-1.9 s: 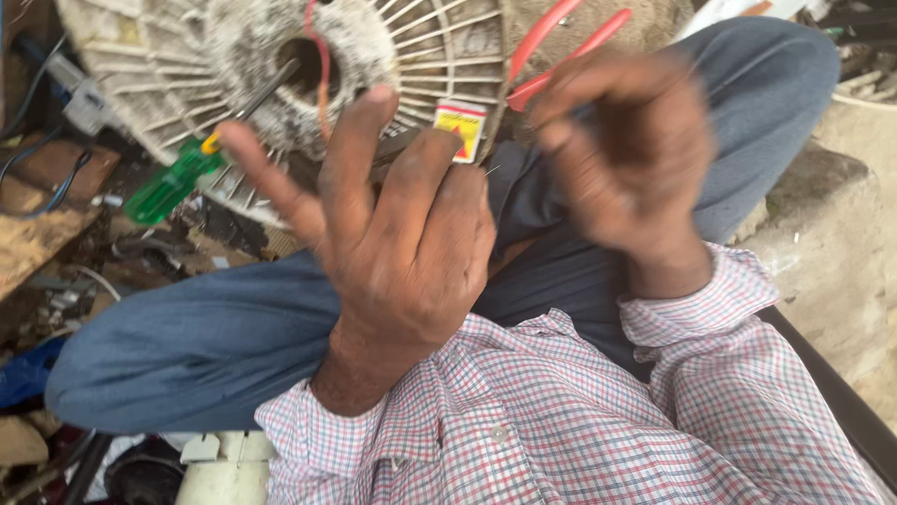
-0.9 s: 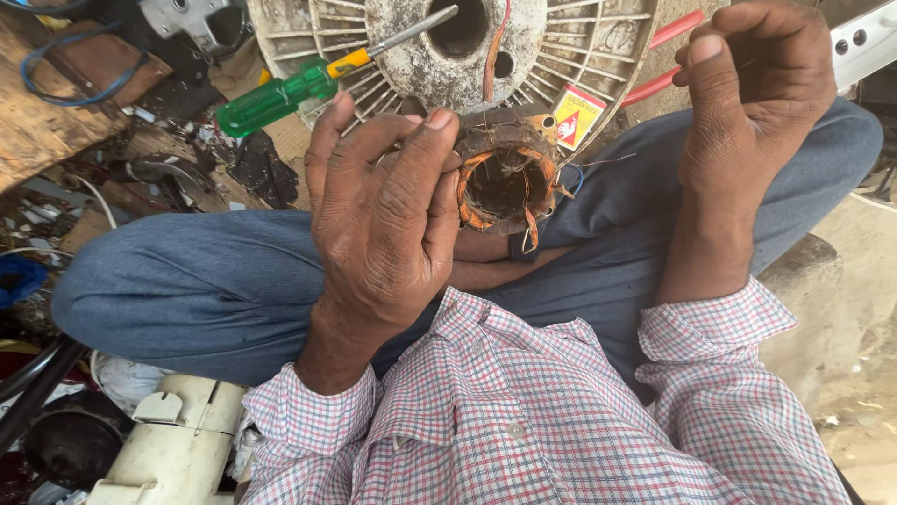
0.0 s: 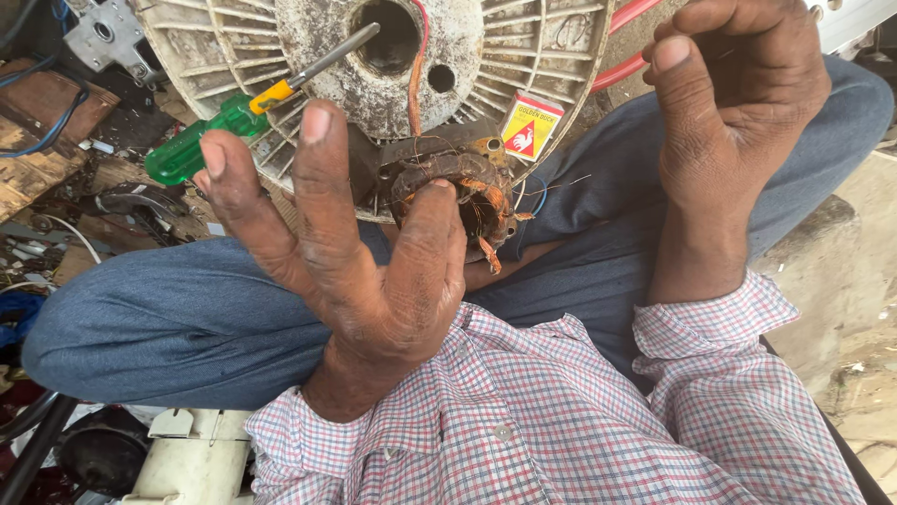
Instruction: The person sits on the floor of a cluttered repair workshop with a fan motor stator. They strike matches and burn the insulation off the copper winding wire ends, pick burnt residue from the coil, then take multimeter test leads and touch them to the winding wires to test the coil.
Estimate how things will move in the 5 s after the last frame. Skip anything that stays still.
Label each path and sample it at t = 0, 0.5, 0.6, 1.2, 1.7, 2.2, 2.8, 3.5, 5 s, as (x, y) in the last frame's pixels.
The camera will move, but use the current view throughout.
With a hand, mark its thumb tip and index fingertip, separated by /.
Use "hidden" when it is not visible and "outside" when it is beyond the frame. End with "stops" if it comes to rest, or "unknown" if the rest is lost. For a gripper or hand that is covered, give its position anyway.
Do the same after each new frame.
left hand: (433, 194)/(436, 195) (434, 200)/(437, 195) (428, 205)/(434, 200) (426, 221)/(429, 222) (422, 212)/(441, 198) (427, 204)/(441, 199) (445, 244)/(468, 226) (453, 228)/(474, 208) (444, 226)/(445, 208)
right hand: (667, 35)/(688, 37) (665, 38)/(685, 40) (665, 38)/(685, 40) (667, 38)/(679, 41) (660, 42)/(680, 48) (661, 41)/(677, 21) (660, 122)/(686, 109) (516, 229)/(530, 194) (518, 224)/(537, 190)

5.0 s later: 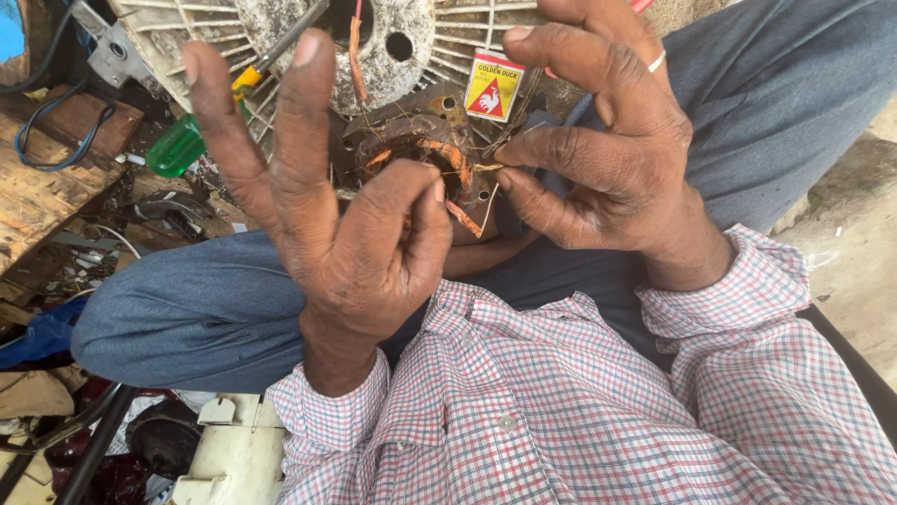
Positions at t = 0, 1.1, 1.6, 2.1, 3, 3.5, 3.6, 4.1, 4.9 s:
green and black test leads with plug: hidden hidden hidden hidden hidden (122, 454) (122, 454) (157, 442) hidden
left hand: (421, 190)/(419, 170) (417, 191)/(418, 175) (275, 216)/(232, 201) (187, 195)/(133, 189) outside (116, 325)/(113, 332) (177, 281)/(167, 282) (281, 267)/(277, 270) outside
right hand: (497, 182)/(510, 143) (494, 184)/(505, 150) (505, 175)/(515, 136) (619, 126)/(633, 99) (451, 161)/(446, 136) (460, 159)/(449, 143) (460, 162)/(451, 142) (455, 173)/(447, 149) outside/(323, 494)

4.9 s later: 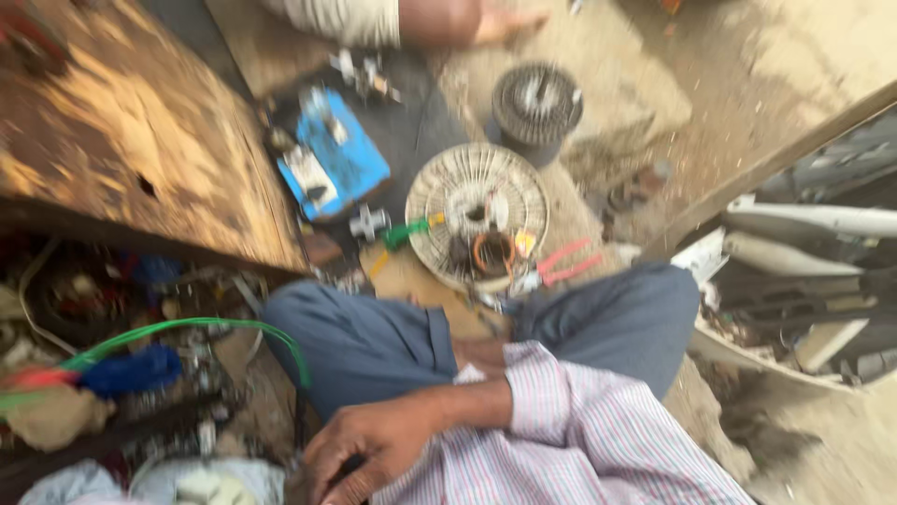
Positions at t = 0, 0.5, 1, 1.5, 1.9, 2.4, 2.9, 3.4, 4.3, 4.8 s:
green and black test leads with plug: (182, 324) (401, 357) (547, 378) (657, 394) (592, 401) (497, 411) (489, 357) (525, 320) (343, 349) (391, 327)
left hand: (138, 379)/(112, 297) (424, 63)/outside outside (654, 26)/outside (515, 120)/(520, 35) (440, 413)/(458, 353) (463, 407)/(467, 396) (485, 376)/(483, 352) unknown

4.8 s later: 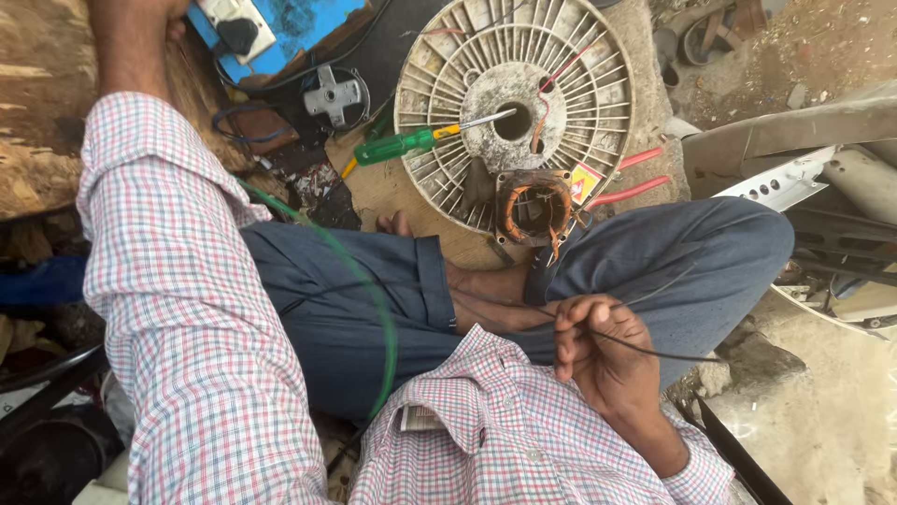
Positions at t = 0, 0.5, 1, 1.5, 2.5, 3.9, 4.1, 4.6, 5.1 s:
green and black test leads with plug: (381, 316) (439, 301) (431, 329) (444, 327) (378, 328) (376, 304) (375, 308) stops
right hand: (605, 308)/(578, 319) (596, 315)/(570, 320) (558, 311)/(535, 317) (548, 317)/(526, 313) (572, 323)/(540, 333) (569, 292)/(544, 317) (567, 293)/(544, 316) (568, 292)/(546, 315) (566, 288)/(548, 309)

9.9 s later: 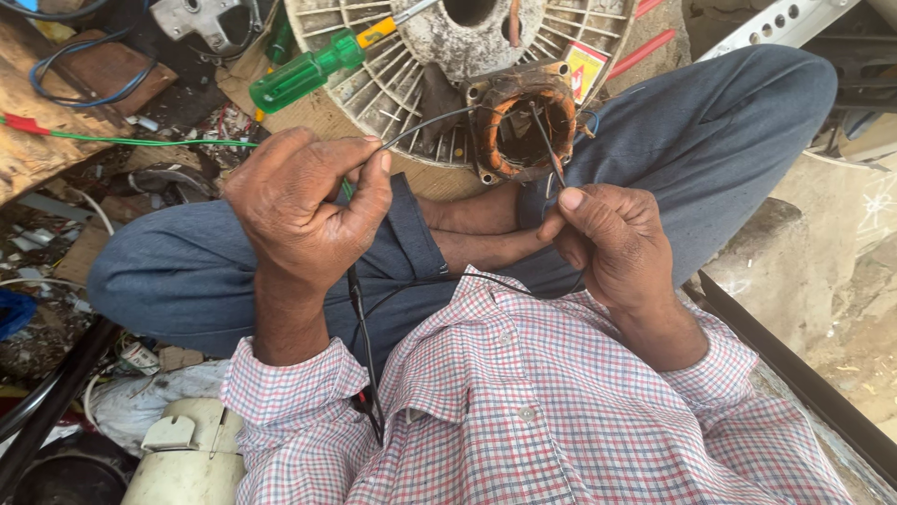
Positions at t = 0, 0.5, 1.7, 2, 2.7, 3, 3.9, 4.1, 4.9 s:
left hand: (385, 153)/(370, 140) (378, 144)/(365, 138) (381, 161)/(369, 155) (379, 158)/(366, 144) (370, 156)/(355, 149) (367, 158)/(352, 149) (350, 161)/(335, 155) (355, 159)/(339, 154) (375, 159)/(361, 152)
right hand: (577, 195)/(556, 227) (577, 195)/(557, 226) (608, 191)/(584, 195) (611, 183)/(585, 187) (612, 182)/(587, 187) (619, 186)/(592, 190) (591, 194)/(569, 196) (592, 197)/(571, 199) (600, 185)/(582, 188)

